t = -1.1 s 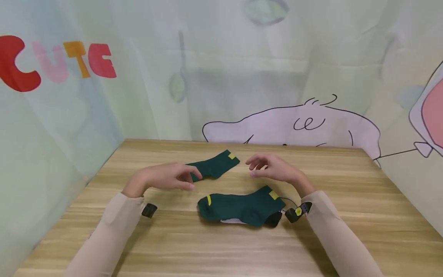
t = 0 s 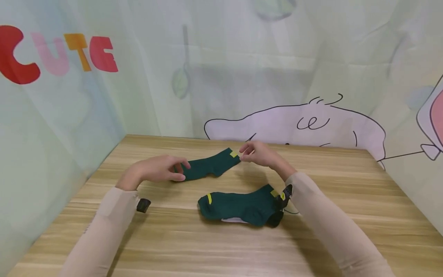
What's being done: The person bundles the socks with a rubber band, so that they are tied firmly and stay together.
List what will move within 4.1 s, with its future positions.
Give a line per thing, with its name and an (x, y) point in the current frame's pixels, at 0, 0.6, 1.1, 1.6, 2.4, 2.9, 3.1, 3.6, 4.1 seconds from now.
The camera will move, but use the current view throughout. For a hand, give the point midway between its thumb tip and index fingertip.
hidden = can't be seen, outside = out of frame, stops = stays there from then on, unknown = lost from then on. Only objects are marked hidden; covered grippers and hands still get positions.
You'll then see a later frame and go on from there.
dark green sock with yellow marks: (208, 166) (208, 166) (206, 167) (205, 167) (208, 170) (211, 171) (212, 171) (215, 172) (218, 174)
left hand: (180, 174) (172, 172) (168, 174) (168, 176) (169, 175) (171, 173) (171, 173) (173, 172) (177, 172)
right hand: (232, 155) (230, 153) (226, 156) (225, 159) (228, 159) (233, 159) (234, 160) (237, 160) (241, 161)

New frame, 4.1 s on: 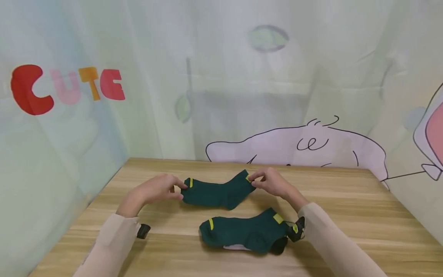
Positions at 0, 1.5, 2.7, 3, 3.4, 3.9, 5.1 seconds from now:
dark green sock with yellow marks: (219, 194) (234, 194) (240, 213) (240, 215) (240, 219) (241, 224) (241, 227)
left hand: (178, 192) (185, 190) (187, 200) (188, 203) (189, 206) (189, 211) (188, 220)
right hand: (242, 180) (263, 183) (271, 200) (272, 202) (273, 206) (274, 213) (275, 218)

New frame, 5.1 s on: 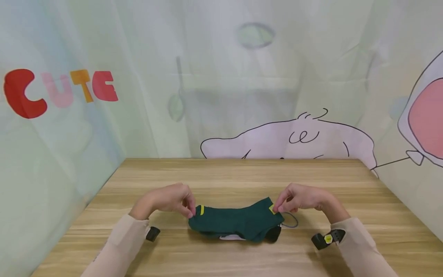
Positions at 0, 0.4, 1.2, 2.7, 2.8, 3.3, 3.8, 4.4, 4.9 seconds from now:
dark green sock with yellow marks: (236, 220) (236, 220) (229, 219) stops
left hand: (185, 215) (185, 217) (178, 215) (181, 214) (182, 213) (187, 212) (194, 210) (201, 206) (209, 205)
right hand: (268, 210) (267, 212) (259, 212) (259, 209) (259, 209) (260, 208) (263, 207) (263, 205) (265, 203)

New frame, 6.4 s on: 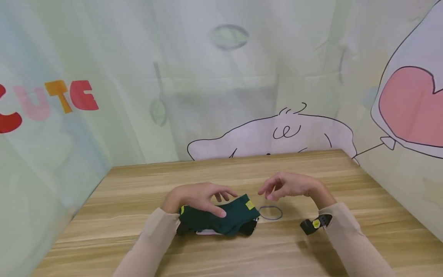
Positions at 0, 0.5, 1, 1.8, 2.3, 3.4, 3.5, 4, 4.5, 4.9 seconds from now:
dark green sock with yellow marks: (220, 219) (220, 219) (220, 219) (221, 225) stops
left hand: (224, 204) (227, 205) (231, 205) (235, 206) (236, 209) (236, 211) (236, 211) (236, 210) (237, 206) (238, 205)
right hand: (256, 196) (257, 196) (258, 196) (258, 201) (257, 203) (258, 206) (258, 206) (257, 206) (257, 201) (255, 199)

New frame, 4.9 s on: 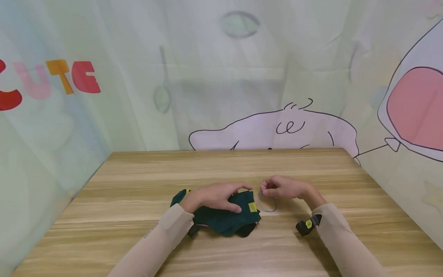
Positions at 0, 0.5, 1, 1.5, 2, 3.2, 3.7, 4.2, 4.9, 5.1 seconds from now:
dark green sock with yellow marks: (221, 219) (221, 218) (222, 215) (223, 210) (225, 202) (226, 195) (224, 193) (223, 191) (226, 189) (225, 188)
stack of green, white and black socks: (220, 226) (221, 226) (223, 222) (225, 216) (227, 208) (229, 199) (227, 197) (226, 196) stops
blue rubber band: (267, 201) (264, 197) (260, 192) (259, 187) (260, 179) (264, 169) (267, 166) (265, 163) (260, 172) (261, 171)
left hand: (239, 198) (239, 194) (238, 191) (237, 183) (234, 171) (229, 161) (227, 159) (226, 157) (225, 154) (224, 153)
right hand: (255, 193) (253, 188) (251, 183) (249, 179) (251, 172) (253, 164) (255, 163) (250, 159) (243, 165) (244, 165)

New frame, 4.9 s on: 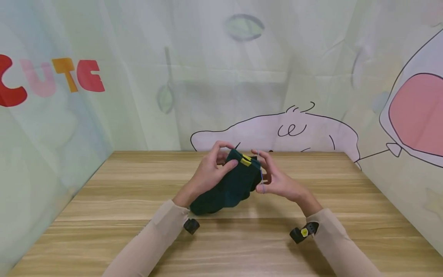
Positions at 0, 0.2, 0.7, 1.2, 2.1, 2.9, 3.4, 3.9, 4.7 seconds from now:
dark green sock with yellow marks: (227, 189) (227, 189) (229, 196) (226, 203) (226, 209) (229, 206) (232, 202) (237, 196) (237, 198)
stack of green, white and black socks: (230, 195) (229, 194) (231, 202) (228, 208) (227, 214) (231, 211) (234, 207) (239, 200) (239, 202)
blue rubber band: (261, 173) (262, 172) (257, 174) (253, 179) (245, 186) (244, 181) (250, 183) (252, 180) (254, 177)
left hand: (227, 155) (226, 154) (232, 161) (235, 166) (240, 172) (241, 172) (239, 173) (240, 170) (242, 170)
right hand: (245, 167) (245, 166) (241, 170) (237, 175) (230, 185) (234, 182) (242, 178) (248, 169) (246, 169)

